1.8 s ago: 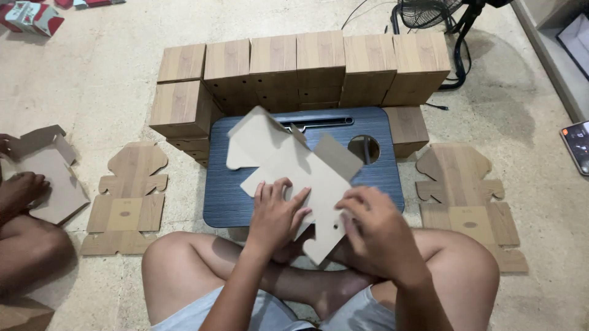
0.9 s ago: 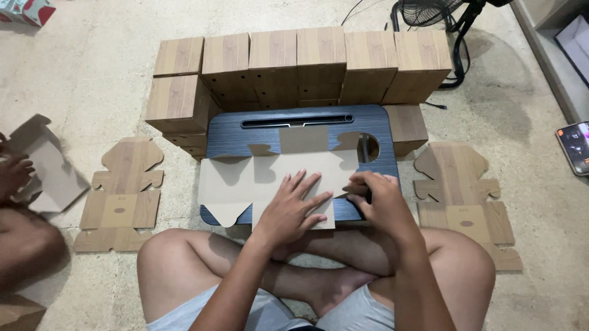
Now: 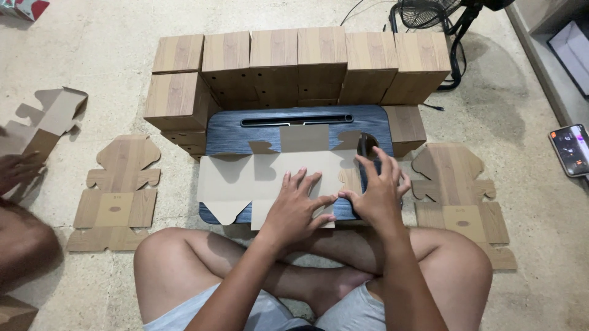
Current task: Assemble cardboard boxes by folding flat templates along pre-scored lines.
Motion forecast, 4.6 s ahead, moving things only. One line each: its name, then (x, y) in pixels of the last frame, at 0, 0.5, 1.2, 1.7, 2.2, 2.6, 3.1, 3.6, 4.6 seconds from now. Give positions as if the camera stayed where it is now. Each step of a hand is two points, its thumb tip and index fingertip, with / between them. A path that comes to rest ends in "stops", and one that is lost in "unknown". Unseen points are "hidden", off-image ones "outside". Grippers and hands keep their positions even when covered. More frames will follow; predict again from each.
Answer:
wood-grain cardboard box template: (285, 172) (286, 172) (297, 175) (298, 168) (298, 167) (298, 168) (298, 167) (305, 173) (333, 167)
left hand: (336, 218)/(335, 198) (332, 215)/(337, 195) (293, 198)/(293, 178) (302, 193)/(287, 169) (305, 196)/(289, 170) (299, 194)/(287, 169) (302, 197)/(290, 173) (265, 197)/(272, 180) (306, 199)/(298, 178)
right hand: (342, 195)/(357, 159) (345, 199)/(338, 192) (336, 225)/(333, 200) (322, 194)/(344, 157) (327, 193)/(345, 158) (334, 195)/(344, 159) (328, 194)/(340, 158) (302, 235)/(293, 192) (323, 201)/(329, 171)

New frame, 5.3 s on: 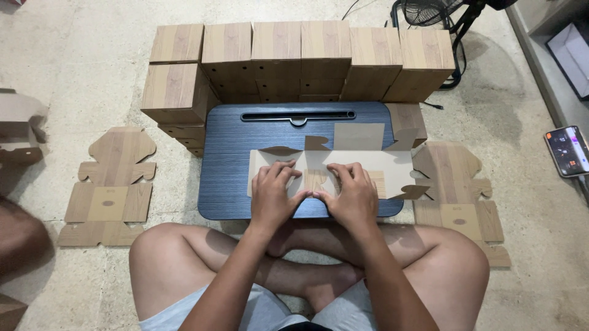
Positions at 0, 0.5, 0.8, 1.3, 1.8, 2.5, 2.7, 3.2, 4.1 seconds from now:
wood-grain cardboard box template: (337, 165) (335, 169) (333, 171) (334, 171) (333, 171) (335, 170) (334, 171) (319, 168) (324, 163)
left hand: (309, 194)/(299, 176) (272, 186)/(277, 173) (265, 195)/(269, 178) (269, 197)/(268, 177) (267, 195)/(267, 176) (272, 196)/(271, 178) (271, 194)/(270, 178) (243, 179)/(247, 176) (333, 189)/(337, 181)
right hand: (318, 197)/(329, 168) (303, 213)/(307, 207) (287, 226)/(291, 195) (283, 201)/(297, 187) (288, 200)/(297, 178) (283, 198)/(298, 184) (288, 197)/(297, 185) (352, 229)/(347, 199) (379, 194)/(378, 192)

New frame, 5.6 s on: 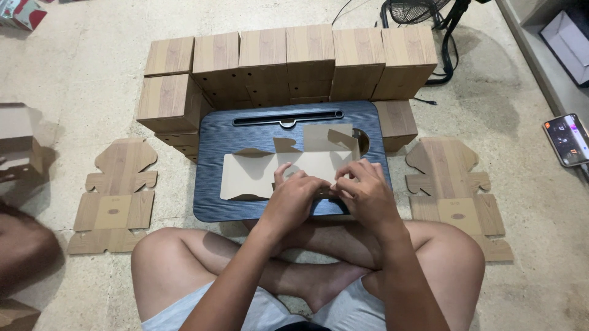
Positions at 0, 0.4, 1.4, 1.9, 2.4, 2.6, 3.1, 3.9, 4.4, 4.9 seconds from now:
wood-grain cardboard box template: (299, 164) (297, 165) (297, 166) (299, 163) (302, 158) (302, 156) (304, 168) (341, 169) (332, 170) (327, 170)
left hand: (318, 191)/(327, 188) (278, 203)/(278, 172) (303, 192)/(301, 190) (313, 191)/(313, 189) (310, 188)/(312, 188) (308, 202)/(309, 190) (273, 183)/(281, 158) (298, 205)/(301, 198) (283, 205)/(281, 202) (283, 198)/(271, 196)
right hand: (336, 189)/(336, 189) (341, 189)/(336, 183) (339, 187)/(336, 189) (339, 186)/(337, 189) (334, 192)/(335, 191) (321, 195)/(318, 190) (325, 210)/(306, 196) (293, 217)/(300, 213) (311, 209)/(311, 208) (327, 200)/(322, 192)

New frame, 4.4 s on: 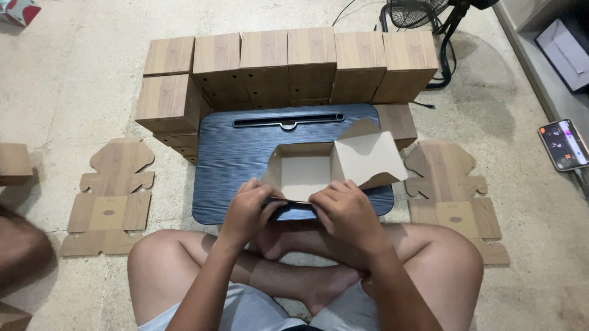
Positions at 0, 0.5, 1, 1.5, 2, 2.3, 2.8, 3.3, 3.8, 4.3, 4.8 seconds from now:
left hand: (282, 202)/(281, 199) (282, 195)/(270, 193) (268, 197)/(272, 198) (296, 197)/(296, 196) (290, 193)/(290, 191) (296, 196)/(294, 193) (303, 199)/(305, 198) (298, 192)/(297, 190) (299, 193)/(301, 189) (301, 196)/(303, 191) (303, 200)/(305, 194)
right hand: (311, 205)/(310, 204) (327, 197)/(322, 189) (329, 189)/(319, 182) (331, 192)/(318, 186) (330, 195)/(318, 192) (329, 196)/(319, 193) (328, 197)/(316, 195) (336, 185)/(330, 183) (325, 192)/(321, 188) (317, 191)/(320, 194) (309, 190)/(312, 198)

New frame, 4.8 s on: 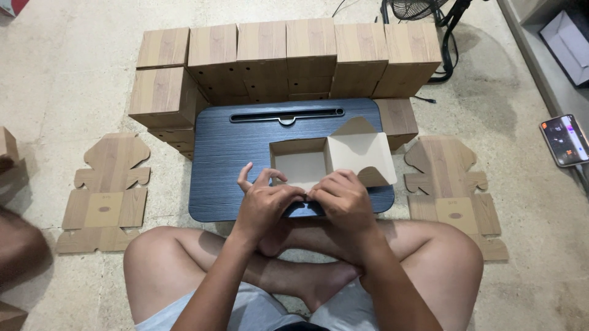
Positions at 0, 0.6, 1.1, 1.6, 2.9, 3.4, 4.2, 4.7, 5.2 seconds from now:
wood-grain cardboard box template: (325, 161) (320, 166) (298, 181) (307, 213) (312, 235) (300, 203) (291, 202) (288, 198) (296, 199)
left hand: (301, 199)/(303, 192) (321, 213)/(274, 179) (292, 214)/(242, 159) (291, 255)/(276, 175) (298, 257)/(309, 195) (261, 179)/(284, 185) (281, 199)/(260, 165) (267, 196)/(259, 169) (281, 198)/(267, 166)
right hand: (307, 189)/(310, 198) (311, 187)/(308, 185) (333, 196)/(340, 166) (341, 224)/(332, 208) (336, 239)/(324, 200) (310, 248)/(309, 168) (311, 239)/(293, 207) (319, 218)/(307, 200) (324, 209)/(307, 201)

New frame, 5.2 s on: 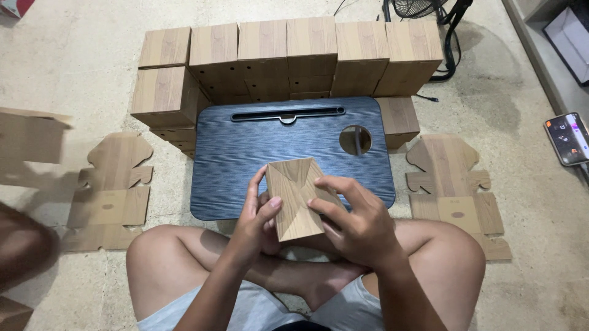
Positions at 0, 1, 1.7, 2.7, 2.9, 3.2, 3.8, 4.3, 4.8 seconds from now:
wood-grain cardboard box template: (296, 200) (297, 197) (302, 193) (297, 210) stops
left hand: (281, 198)/(268, 166) (277, 192)/(269, 166) (282, 185)/(285, 163) (291, 216)/(270, 163) (289, 217)/(269, 163) (289, 218)/(269, 163) (287, 219)/(271, 162) (290, 220)/(270, 161) (278, 203)/(268, 156)
right hand: (324, 209)/(307, 202) (318, 210)/(307, 208) (337, 231)/(317, 159) (320, 212)/(305, 169) (323, 212)/(305, 170) (326, 213)/(307, 172) (335, 213)/(311, 173) (325, 221)/(309, 168) (335, 233)/(310, 162)

